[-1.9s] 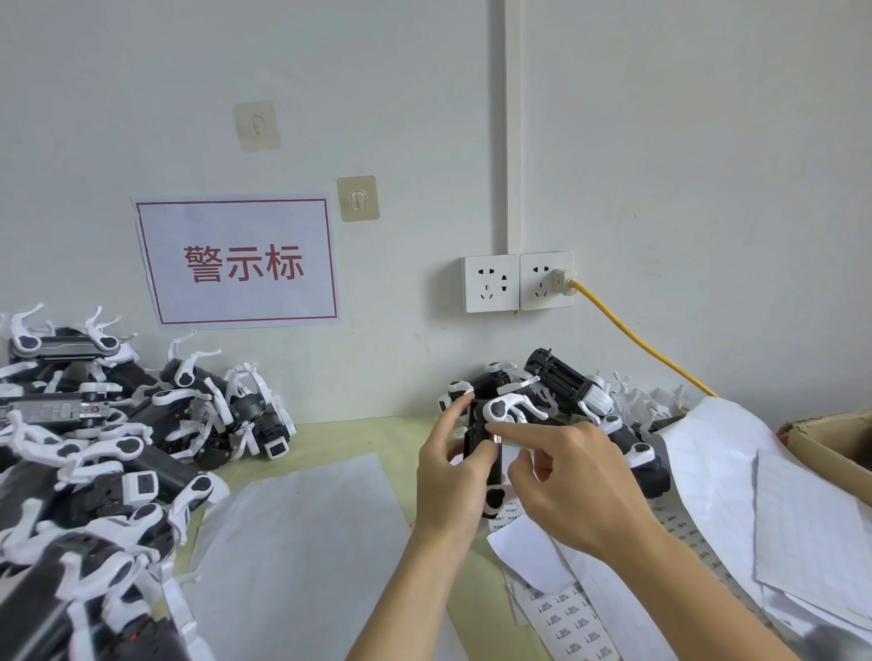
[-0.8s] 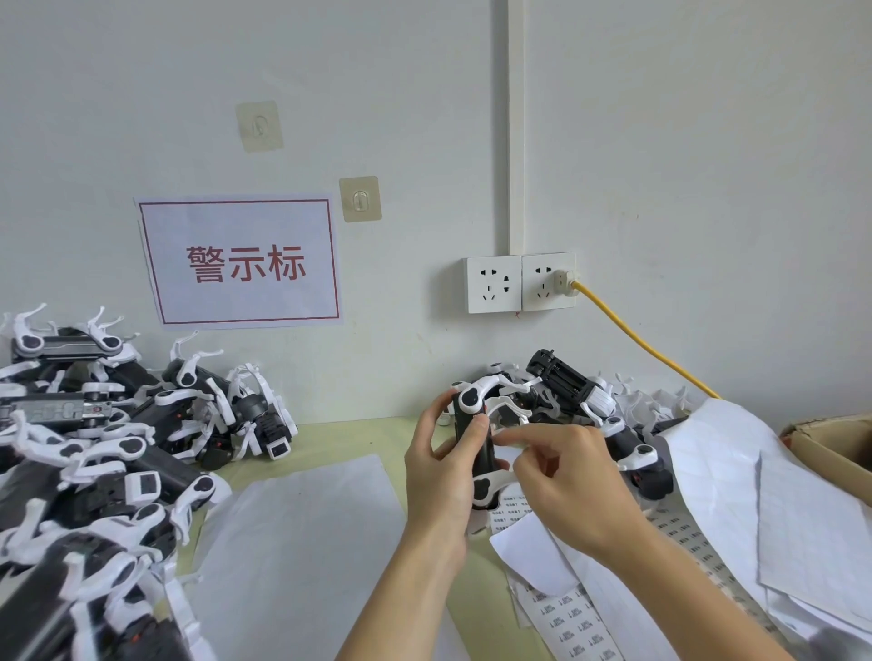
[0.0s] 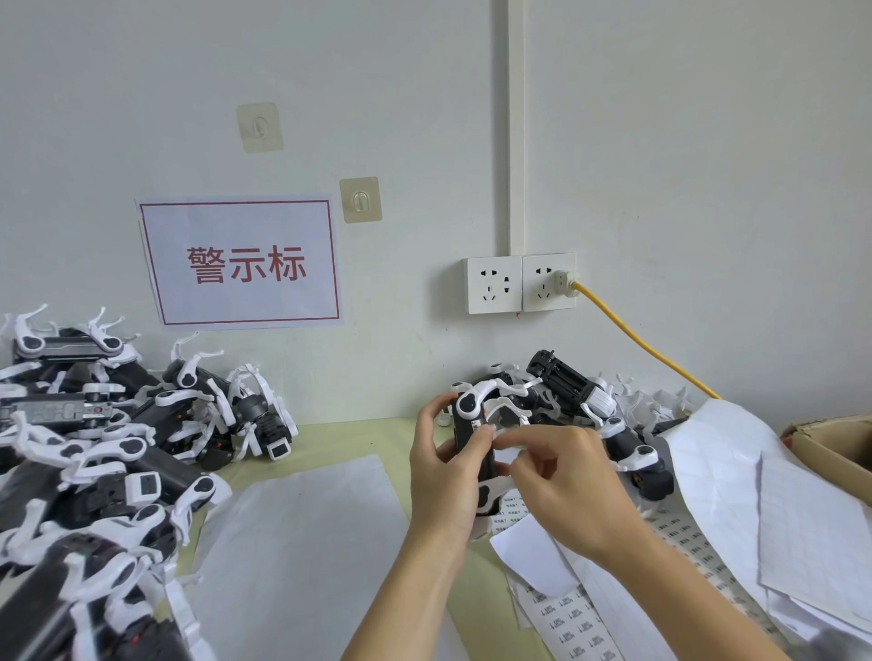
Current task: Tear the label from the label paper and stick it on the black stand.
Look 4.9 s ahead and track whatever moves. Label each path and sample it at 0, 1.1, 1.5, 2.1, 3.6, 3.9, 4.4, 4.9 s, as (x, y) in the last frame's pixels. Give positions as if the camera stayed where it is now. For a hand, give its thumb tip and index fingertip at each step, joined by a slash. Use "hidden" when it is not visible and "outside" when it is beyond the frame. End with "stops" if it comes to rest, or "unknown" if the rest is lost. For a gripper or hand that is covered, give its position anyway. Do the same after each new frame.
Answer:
black stand with white legs: (477, 450) (477, 446) (479, 448) (486, 452) (533, 409) (522, 408) (507, 410) (491, 414)
left hand: (489, 424)/(471, 396) (480, 417)/(473, 390) (483, 424)/(475, 391) (492, 425)/(478, 389) (498, 409)/(486, 413) (479, 401)/(473, 409) (475, 405)/(481, 425) (443, 411)/(477, 423)
right hand: (523, 453)/(482, 445) (520, 458)/(487, 443) (520, 452)/(485, 430) (535, 446)/(490, 426) (575, 387)/(553, 387) (577, 390)/(558, 378) (549, 397)/(547, 378) (516, 427)/(524, 373)

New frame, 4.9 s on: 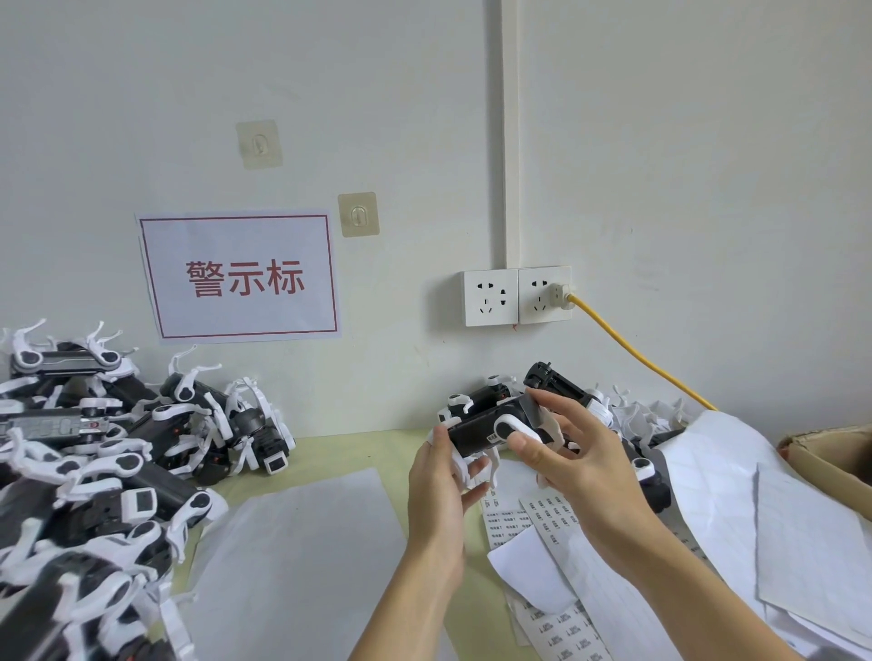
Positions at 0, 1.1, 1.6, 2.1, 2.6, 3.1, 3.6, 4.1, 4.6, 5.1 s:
black stand with white legs: (488, 428) (509, 425) (502, 431) (519, 478) outside hidden hidden hidden hidden hidden
black stand with white legs: (166, 488) (166, 488) (166, 488) (166, 488) (166, 488) (166, 488) (166, 488) (166, 488) (209, 499) (292, 505)
left hand: (440, 425)/(474, 437) (440, 428)/(449, 448) (465, 427)/(464, 423) (455, 435)/(479, 460) (442, 450)/(469, 470) (473, 498)/(469, 486) (242, 454)/(233, 380) (220, 435)/(220, 440) (145, 453)/(136, 457) (38, 387)/outside
right hand: (512, 443)/(519, 387) (564, 410)/(540, 399) (543, 415)/(538, 411) (549, 453)/(529, 459) (832, 382)/(759, 375) (580, 455)/(555, 449) (556, 460)/(531, 461) (549, 466)/(523, 470) (540, 477)/(517, 481) (540, 482)/(516, 488)

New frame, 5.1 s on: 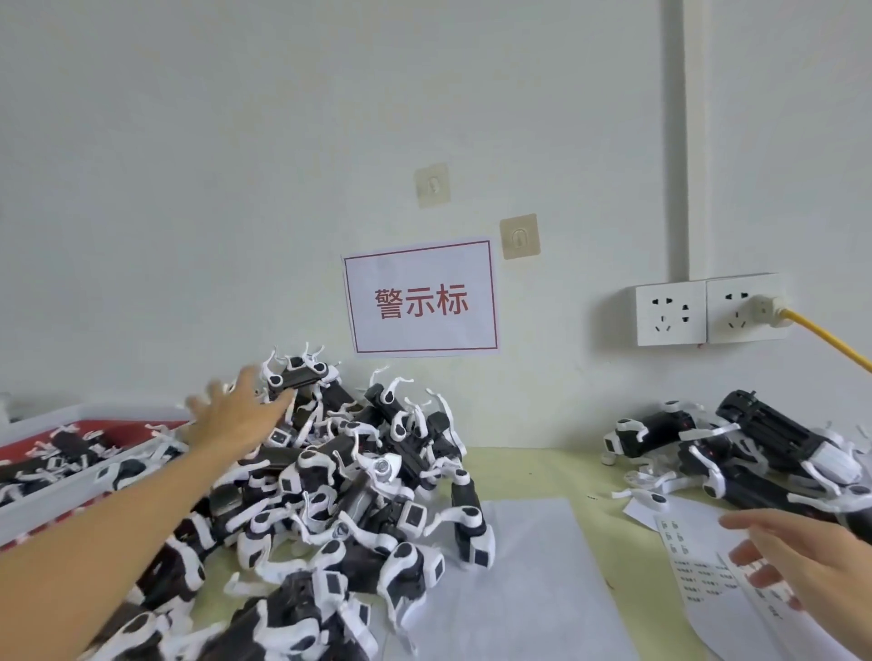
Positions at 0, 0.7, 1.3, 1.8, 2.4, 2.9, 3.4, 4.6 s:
black stand with white legs: (467, 512) (525, 523) (525, 523) (545, 522) (561, 523) (563, 522) (563, 522) (583, 512)
black stand with white legs and red button: hidden hidden hidden hidden (379, 602) outside (403, 596) (397, 586)
black stand with white legs: hidden hidden hidden (410, 410) (538, 415) stops
left hand: (291, 392)/(259, 377) (445, 412)/(437, 403) (416, 407)/(397, 427) (427, 396)/(403, 383) (490, 604)/(511, 500) outside/(452, 595) (396, 654)/(472, 549) (539, 520)/(563, 507)
right hand: (753, 539)/(718, 541) (753, 549)/(722, 559) (751, 549)/(717, 550) (735, 539)/(701, 536) (743, 538)/(707, 538) (744, 543)/(707, 541) (738, 540)/(705, 543) (737, 531)/(704, 528)

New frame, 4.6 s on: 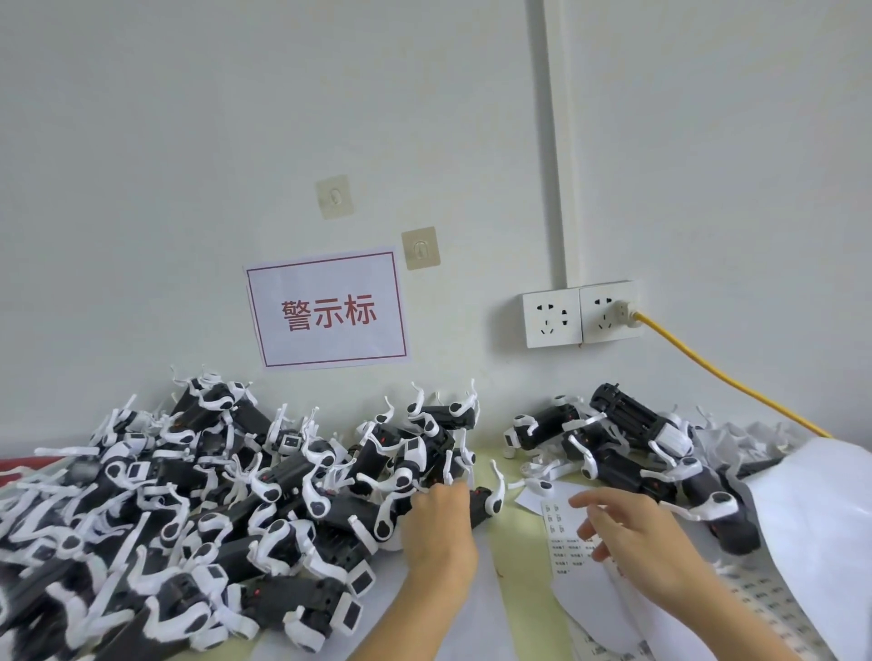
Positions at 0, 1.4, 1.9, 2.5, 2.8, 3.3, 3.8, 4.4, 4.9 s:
black stand with white legs: (470, 506) (464, 512) (467, 519) (418, 526) stops
long white label sheet: (668, 624) (668, 624) (668, 624) (649, 608) (607, 568) (571, 545) stops
left hand: (434, 518)/(457, 503) (469, 473)/(448, 484) (450, 481)/(436, 496) (538, 501)/(531, 481) (560, 523)/(553, 522) (549, 499)/(559, 517) (539, 498)/(539, 494) (539, 500)/(548, 511) (546, 500)/(546, 511)
right hand: (592, 507)/(566, 508) (529, 519)/(521, 490) (647, 537)/(661, 553) (599, 590)/(619, 496) (574, 519)/(588, 458) (552, 502)/(546, 493) (548, 504)/(546, 498) (544, 516)/(546, 529) (548, 516)/(544, 524)

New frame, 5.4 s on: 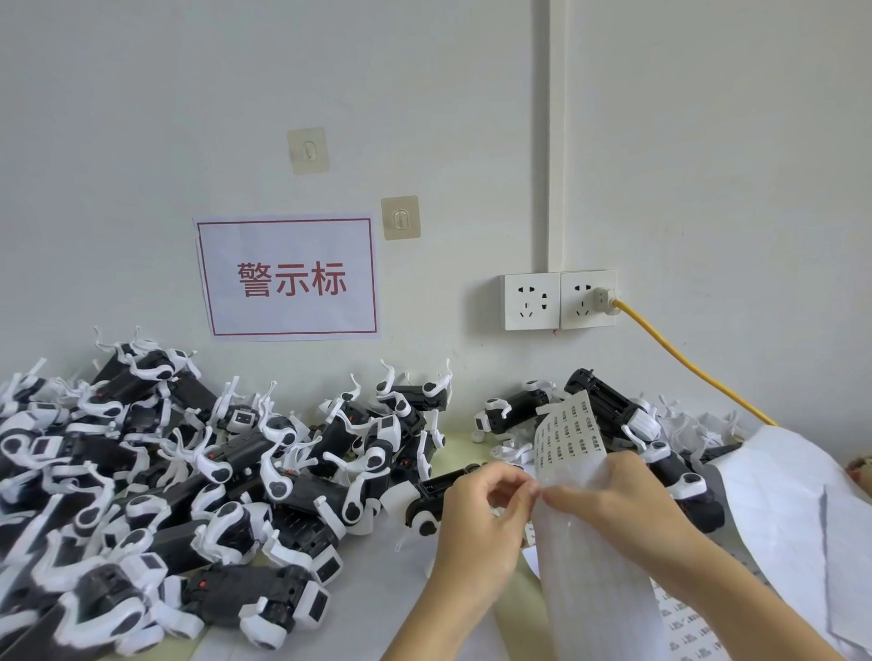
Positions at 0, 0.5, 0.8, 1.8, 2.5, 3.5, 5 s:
long white label sheet: (586, 530) (583, 522) (574, 523) (569, 506) (571, 511) (576, 513) (653, 562)
left hand: (535, 481)/(544, 493) (524, 483)/(522, 474) (517, 479)/(514, 472) (520, 477)/(532, 474) (524, 481)/(538, 492) (528, 476)/(537, 489) (457, 457)/(480, 444)
right hand: (545, 499)/(548, 514) (546, 485)/(537, 475) (542, 486)/(528, 474) (535, 485)/(538, 486) (543, 493)/(558, 511) (548, 493)/(550, 501) (519, 477)/(508, 460)

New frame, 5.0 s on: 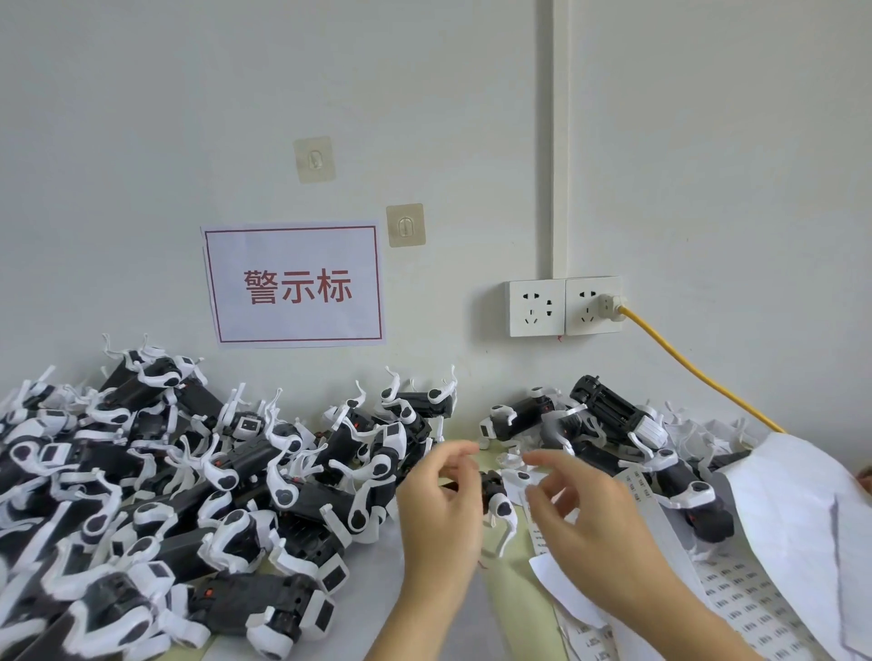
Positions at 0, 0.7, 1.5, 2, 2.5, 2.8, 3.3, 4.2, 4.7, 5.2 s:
black stand with white legs: (470, 495) (478, 474) (509, 501) stops
small printed label: hidden (523, 475) (527, 487) (523, 500) (524, 499) (524, 499) (526, 492) (528, 489) hidden hidden
left hand: (463, 465)/(486, 452) (498, 476)/(476, 464) (531, 507)/(512, 441) (539, 506)/(512, 439) (537, 506)/(510, 437) (538, 506)/(511, 437) (529, 505)/(512, 437) (531, 493)/(514, 438) (533, 490)/(520, 442) (536, 491)/(525, 440)
right hand: (526, 485)/(515, 469) (522, 483)/(524, 491) (533, 483)/(533, 501) (530, 495)/(528, 515) (528, 496)/(524, 511) (528, 497)/(527, 516) (528, 493)/(523, 501) (528, 494)/(521, 505) (525, 498)/(520, 501) (526, 496)/(520, 497)

